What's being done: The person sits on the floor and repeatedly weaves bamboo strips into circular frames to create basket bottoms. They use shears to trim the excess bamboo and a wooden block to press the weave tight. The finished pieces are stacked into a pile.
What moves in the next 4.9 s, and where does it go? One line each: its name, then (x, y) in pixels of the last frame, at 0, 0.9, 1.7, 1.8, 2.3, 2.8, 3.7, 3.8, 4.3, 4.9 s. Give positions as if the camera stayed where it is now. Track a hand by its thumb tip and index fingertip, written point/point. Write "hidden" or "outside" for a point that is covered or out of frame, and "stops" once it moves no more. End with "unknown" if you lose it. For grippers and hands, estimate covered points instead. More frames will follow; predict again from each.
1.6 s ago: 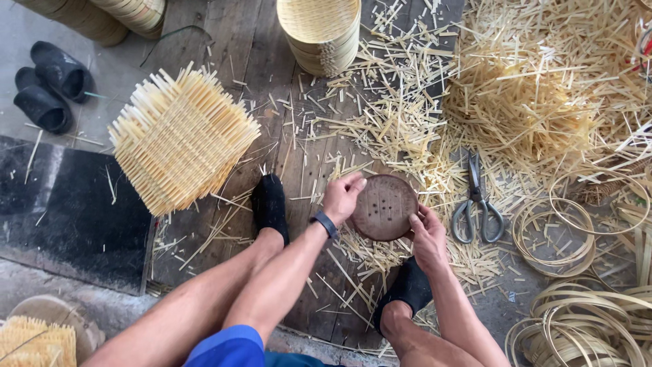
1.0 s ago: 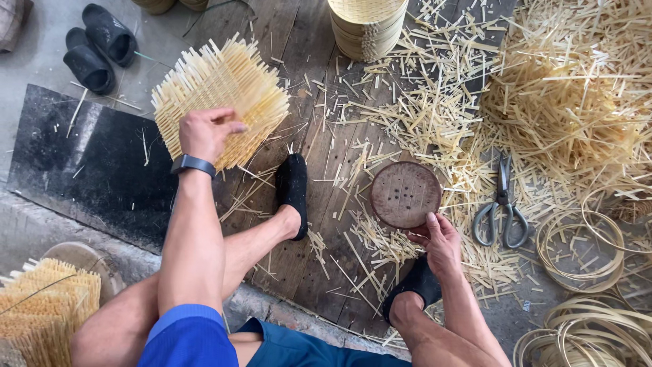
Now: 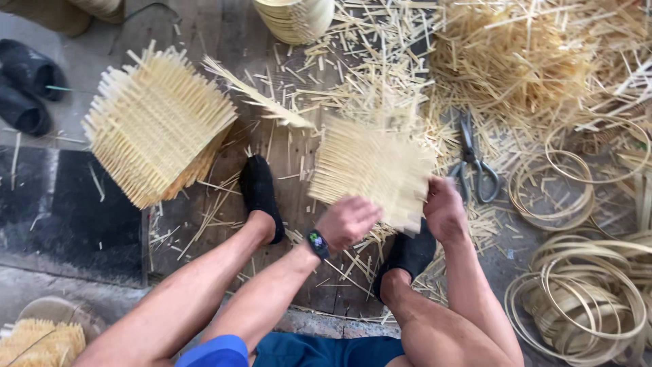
woven bamboo mat: (371, 171) (376, 180) (380, 176) (381, 173) (389, 170) stops
thin bamboo hoop: (598, 150) (598, 150) (598, 150) (598, 150) (585, 131) (468, 225) (392, 170) (387, 170) (382, 161) (378, 166)
left hand: (370, 213)/(377, 206) (340, 191)/(323, 183) (366, 210)/(365, 210) (372, 212)/(372, 215) (426, 228)/(422, 224) (454, 175)/(470, 199) (383, 142)/(378, 164) (384, 141)/(371, 165) (350, 149)/(350, 150) (347, 167)/(342, 159)
right hand: (438, 181)/(422, 177) (403, 184)/(412, 173) (470, 179)/(484, 174) (515, 186)/(532, 183) (594, 163)/(592, 162) (498, 212)/(506, 205) (490, 169)/(464, 177) (476, 164)/(462, 184) (426, 175)/(431, 172) (419, 174)/(421, 171)

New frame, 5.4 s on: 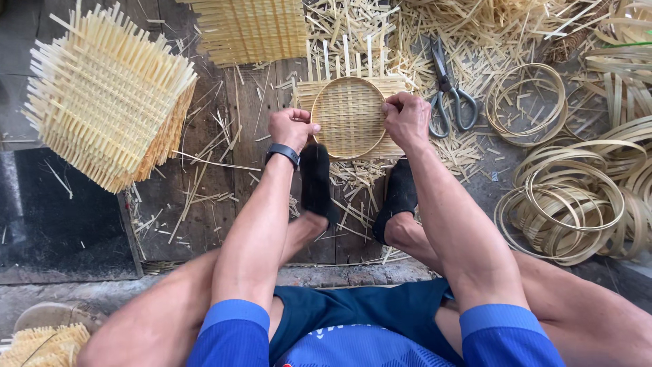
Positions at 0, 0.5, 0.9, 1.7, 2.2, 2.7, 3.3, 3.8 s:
thin bamboo hoop: (348, 117) (348, 120) (350, 121) (350, 120) (344, 125) (351, 123) (363, 133) (358, 117)
metal shears: (446, 90) (446, 90) (446, 90) (446, 90) (446, 90) (446, 90) (447, 96) (437, 126)
left hand: (317, 127)/(309, 117) (316, 119)/(311, 121) (315, 118)/(307, 114) (343, 84)/(343, 82) (332, 93)/(329, 92) (330, 104)/(329, 100) (333, 158)/(339, 147) (360, 143)/(357, 104)
right hand: (387, 106)/(387, 104) (385, 108)/(387, 106) (384, 108)/(391, 107) (362, 106)/(368, 108) (352, 80)/(357, 94) (429, 66)/(434, 60) (444, 130)/(460, 117) (430, 146)/(443, 140)

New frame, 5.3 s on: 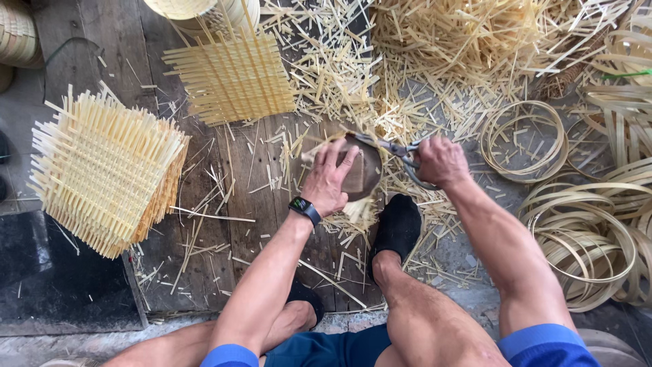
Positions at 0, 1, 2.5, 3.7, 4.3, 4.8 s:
metal shears: (397, 153) (399, 155) (397, 150) (442, 133) (441, 127) (441, 127)
left hand: (346, 193)/(353, 146) (364, 180)/(316, 148) (349, 189)/(335, 140) (335, 146)/(325, 133) (336, 154)/(331, 147) (324, 182)/(320, 178)
right hand: (416, 154)/(429, 150) (410, 162)/(427, 148) (410, 158)/(425, 148) (435, 161)/(456, 145) (385, 170)/(389, 171) (386, 182)/(388, 184)

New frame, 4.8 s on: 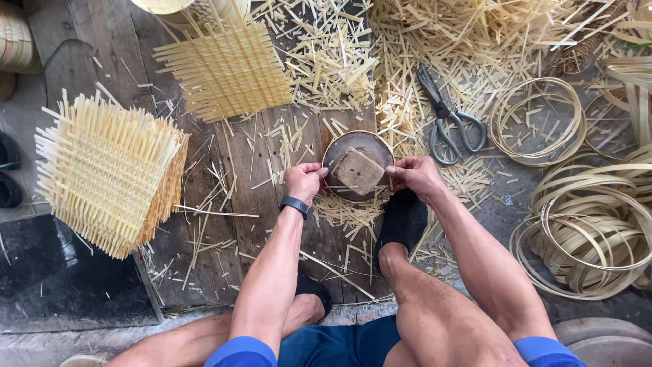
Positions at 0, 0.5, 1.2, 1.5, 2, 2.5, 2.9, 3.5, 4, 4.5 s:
round wooden block with handle: (358, 167) (356, 158) (372, 172) (435, 159) (438, 147) (439, 133) (439, 133) (438, 135) (358, 143) (346, 142)
woven bamboo mat: hidden hidden (350, 158) (342, 146) (352, 106) outside outside outside stops
thin bamboo hoop: (358, 165) (356, 158) (350, 158) (342, 146) (352, 106) outside outside outside stops
left hand: (326, 170)/(323, 166) (341, 179)/(343, 184) (335, 147)/(338, 141) (311, 133)/(305, 128) (346, 149)/(356, 138) outside outside (221, 24)/(212, 9) (324, 136)/(323, 124) (214, 74)/(158, 82)
right hand: (389, 168)/(391, 170) (384, 173)/(386, 176) (382, 177)/(391, 156) (442, 161)/(453, 143) (411, 162)/(428, 144) (409, 167)/(411, 158) (407, 168)/(410, 159) (422, 157)/(463, 124) (402, 130)/(383, 137) (398, 144)/(389, 147)

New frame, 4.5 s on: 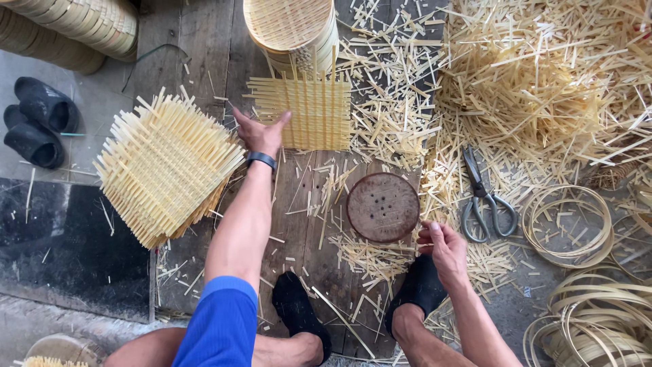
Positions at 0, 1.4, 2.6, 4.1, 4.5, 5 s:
woven bamboo mat: (302, 113) (383, 225) (392, 224) (383, 233) stops
thin bamboo hoop: (567, 226) (567, 226) (567, 226) (497, 277) (468, 270) (429, 313)
left hand: (287, 116)/(237, 109) (347, 214)/(326, 194) (380, 254)/(376, 249) (510, 277)/(513, 258) (400, 269)/(414, 269) (371, 238)/(382, 291)
right hand: (432, 224)/(421, 223) (417, 224)/(426, 216) (420, 221)/(429, 215) (571, 286)/(558, 270) (519, 304)/(524, 295) (389, 305)/(385, 299)

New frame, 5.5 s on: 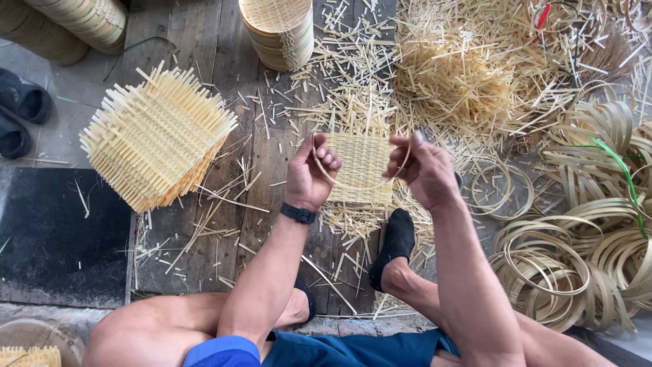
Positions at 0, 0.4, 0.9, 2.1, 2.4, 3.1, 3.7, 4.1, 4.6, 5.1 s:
woven bamboo mat: (359, 167) (359, 167) (359, 167) (359, 167) (359, 167) (362, 173) (364, 172) (362, 175) stops
thin bamboo hoop: (361, 163) (359, 179) (354, 172) (355, 180) (355, 178) (355, 183) (355, 182) (354, 188) (351, 193) (351, 187)
left hand: (308, 133)/(324, 142) (325, 140)/(328, 156) (321, 161)/(319, 160) (329, 173)/(324, 171) (329, 171)/(324, 169) (357, 148)/(354, 145) (355, 148)/(352, 148) (353, 152)/(352, 154) (347, 153)/(340, 150) (330, 170)/(330, 173)
right hand: (419, 131)/(396, 140) (404, 147)/(392, 169) (386, 170)/(390, 168) (386, 180)/(390, 178) (386, 178)/(392, 176) (354, 206)/(359, 204) (356, 205)/(352, 216) (361, 149)/(365, 151) (355, 148)/(357, 155) (348, 149)/(360, 150)

